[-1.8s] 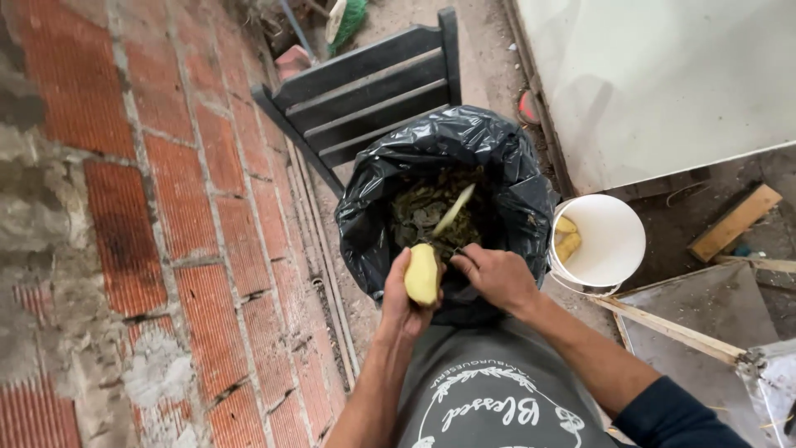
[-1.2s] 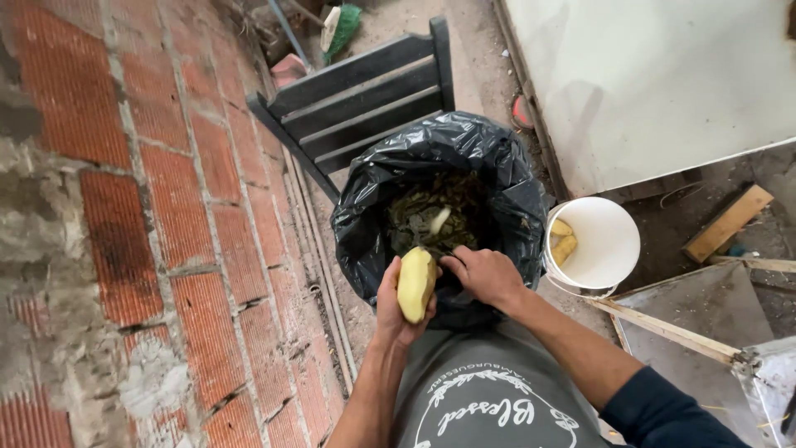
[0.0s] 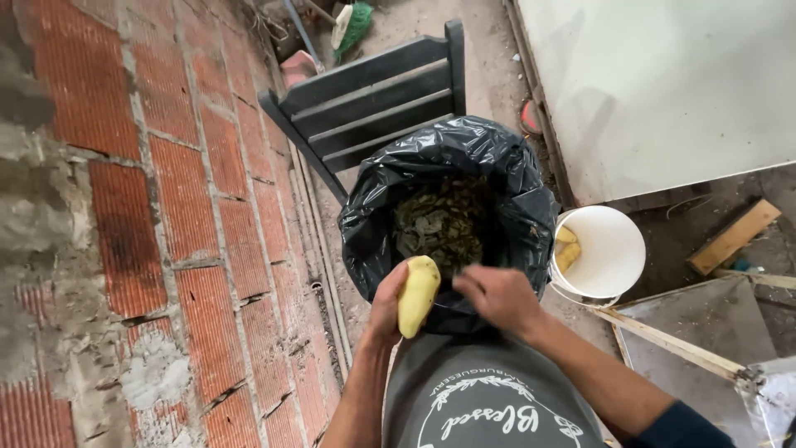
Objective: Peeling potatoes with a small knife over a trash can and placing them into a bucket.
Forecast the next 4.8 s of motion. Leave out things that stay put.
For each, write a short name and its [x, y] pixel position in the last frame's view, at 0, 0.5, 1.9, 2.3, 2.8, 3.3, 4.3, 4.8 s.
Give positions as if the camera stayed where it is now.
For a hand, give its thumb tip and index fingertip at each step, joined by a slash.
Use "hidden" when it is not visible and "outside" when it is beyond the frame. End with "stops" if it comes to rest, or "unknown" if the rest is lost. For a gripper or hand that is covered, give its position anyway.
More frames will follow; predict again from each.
peeled yellow potato: [418, 295] [416, 284] [425, 296] [423, 265] [450, 290] hidden hidden hidden
small dark-handled knife: [456, 275] [453, 275] [464, 257] [455, 274] [458, 244] [504, 243] [504, 282] [515, 275]
left hand: [401, 262]/[427, 265] [399, 259]/[427, 266] [408, 263]/[423, 256] [443, 276]/[408, 244] [431, 278]/[410, 248] [463, 266]/[455, 252] [455, 303]/[450, 299] [458, 293]/[452, 287]
right hand: [456, 286]/[462, 277] [459, 284]/[465, 277] [472, 263]/[483, 266] [460, 269]/[457, 295] [472, 251]/[462, 275] [527, 247]/[511, 269] [524, 285]/[516, 297] unknown

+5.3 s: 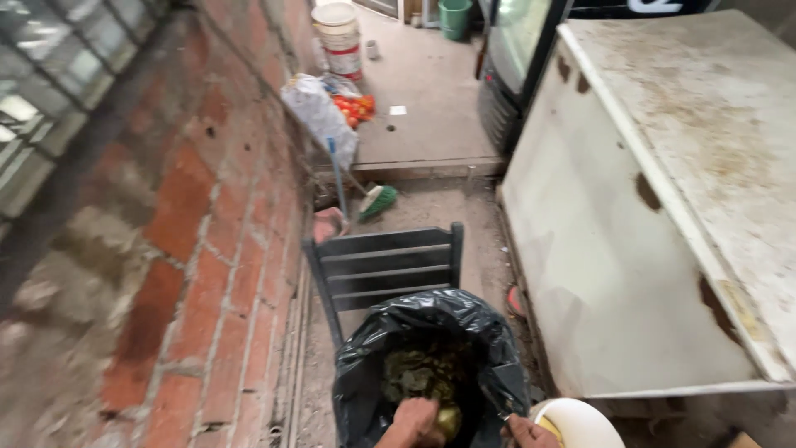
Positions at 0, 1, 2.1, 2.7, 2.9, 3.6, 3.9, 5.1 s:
peeled yellow potato: [448, 421] [426, 399] [408, 384] [402, 397] [404, 391] [397, 402] stops
small dark-handled knife: [500, 411] [454, 365] [437, 375] [445, 374] [446, 370] [438, 378] [420, 398] [454, 380]
left hand: [437, 428]/[429, 419] [434, 428]/[428, 382] [415, 405]/[397, 367] [416, 402]/[411, 381] [419, 408]/[402, 375] [383, 379]/[413, 395] [382, 375]/[413, 396] [382, 379]/[405, 385]
right hand: [514, 418]/[510, 430] [449, 367]/[446, 373] [434, 385]/[445, 386] [444, 383]/[453, 386] [448, 380]/[458, 389] [441, 391]/[443, 390] [427, 413]/[431, 403] [456, 390]/[462, 393]

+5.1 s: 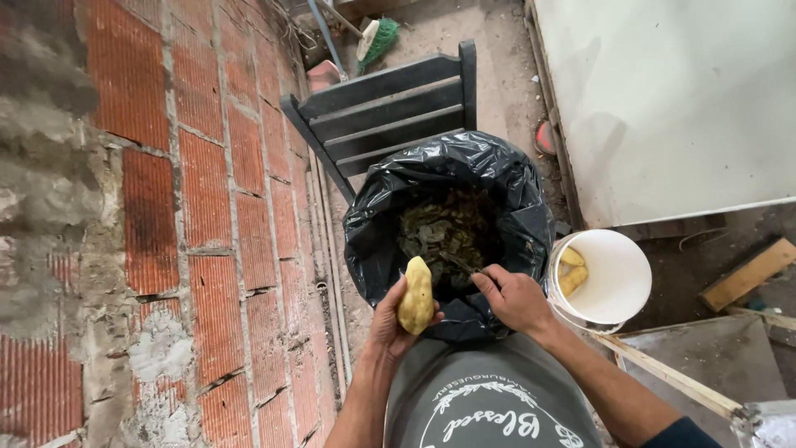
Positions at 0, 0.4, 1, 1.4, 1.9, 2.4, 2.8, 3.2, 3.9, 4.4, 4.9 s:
peeled yellow potato: [415, 295] [418, 293] [425, 300] [428, 305] [477, 298] [650, 306] [707, 300] hidden hidden hidden hidden
small dark-handled knife: [473, 269] [438, 301] [445, 301] [495, 298] [595, 325] [722, 371] [773, 410] outside outside outside outside
left hand: [399, 278]/[424, 280] [404, 272]/[429, 281] [416, 278]/[438, 293] [419, 284]/[436, 293] [492, 301]/[477, 274] [671, 325]/[657, 292] [708, 303]/[718, 285] [759, 303]/[771, 284] [763, 395]/[783, 371] [748, 394]/[776, 371] [742, 330]/[726, 283]
right hand: [476, 278]/[482, 279] [448, 312]/[457, 303] [449, 315]/[457, 309] [495, 305]/[512, 311] [585, 338]/[594, 343] [728, 389]/[722, 386] [781, 422]/[771, 427] outside outside outside outside

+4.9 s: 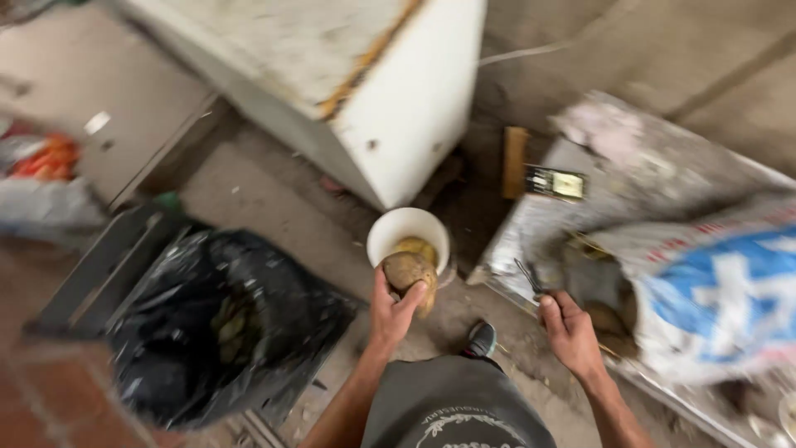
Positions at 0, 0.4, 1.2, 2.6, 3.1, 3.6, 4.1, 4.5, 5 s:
small dark-handled knife: [531, 281] [352, 332] [220, 426] [162, 447] [209, 404] [188, 404] [178, 416] [199, 403] [211, 388]
large brown-skinned potato: [409, 276] [232, 408] outside outside outside outside outside outside outside
left hand: [426, 286]/[402, 257] [233, 363]/[259, 343] [188, 439]/[206, 421] [131, 439]/[154, 437] outside outside/[164, 440] outside/[140, 433] outside/[152, 434] outside/[155, 435]
right hand: [543, 298]/[538, 301] [366, 337]/[370, 335] [216, 440]/[237, 422] outside/[178, 445] [206, 409]/[226, 401] [185, 414]/[204, 405] [172, 422]/[199, 415] [198, 411]/[219, 401] [208, 393]/[228, 391]

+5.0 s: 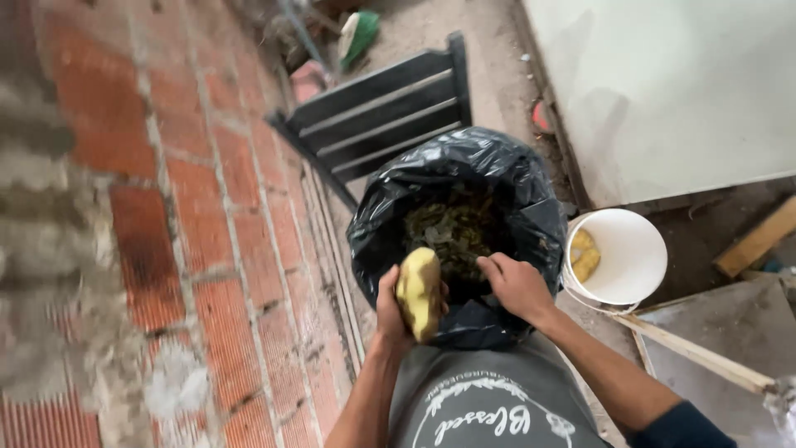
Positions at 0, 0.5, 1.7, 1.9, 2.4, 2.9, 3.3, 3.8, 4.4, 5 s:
small dark-handled knife: [478, 259] [456, 272] [476, 269] [452, 297] [447, 302] [445, 287] [461, 267] [437, 294] [469, 269] [449, 272]
left hand: [395, 264]/[439, 269] [405, 261]/[442, 275] [401, 260]/[438, 277] [395, 251]/[428, 260] [386, 259]/[418, 258] [394, 263]/[434, 267] [397, 268]/[442, 273] [388, 254]/[430, 254] [393, 261]/[433, 261] [395, 266]/[430, 267]
right hand: [480, 263]/[486, 271] [455, 286]/[471, 281] [475, 274]/[488, 277] [458, 299]/[469, 293] [448, 308]/[459, 301] [451, 300]/[459, 296] [464, 275]/[476, 280] [447, 308]/[454, 300] [472, 271]/[475, 272] [450, 290]/[464, 286]

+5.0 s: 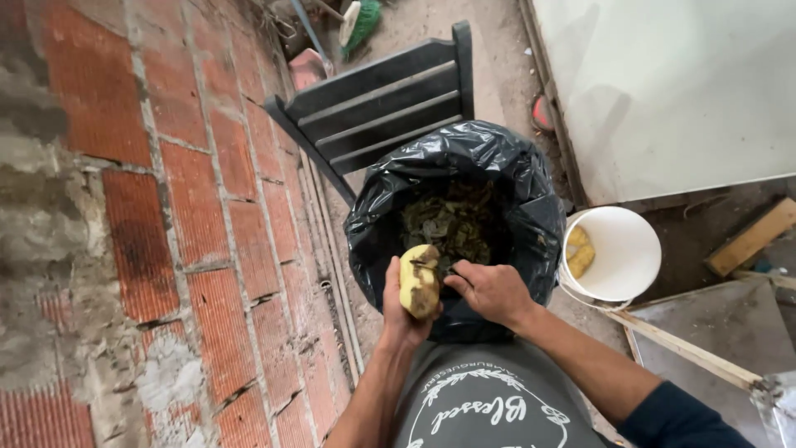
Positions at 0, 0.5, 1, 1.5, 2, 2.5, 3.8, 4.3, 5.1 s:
small dark-handled knife: [445, 266] [461, 262] [438, 298] [461, 259] [445, 291] [456, 269] [463, 273] [453, 257] [450, 266]
large brown-skinned potato: [419, 281] [420, 286] [420, 282] [431, 298] [414, 272] [398, 262] [414, 284] [421, 290] [420, 291]
left hand: [392, 261]/[427, 262] [392, 258]/[433, 262] [391, 257]/[427, 253] [405, 268]/[440, 268] [384, 251]/[412, 244] [366, 253]/[396, 240] [385, 256]/[423, 254] [400, 268]/[433, 271] [400, 266]/[430, 270]
right hand: [447, 284]/[460, 280] [468, 272]/[475, 271] [449, 310]/[454, 301] [463, 266]/[479, 267] [453, 298]/[462, 292] [465, 284]/[472, 283] [470, 273]/[479, 275] [452, 269]/[467, 268] [452, 281]/[464, 272]

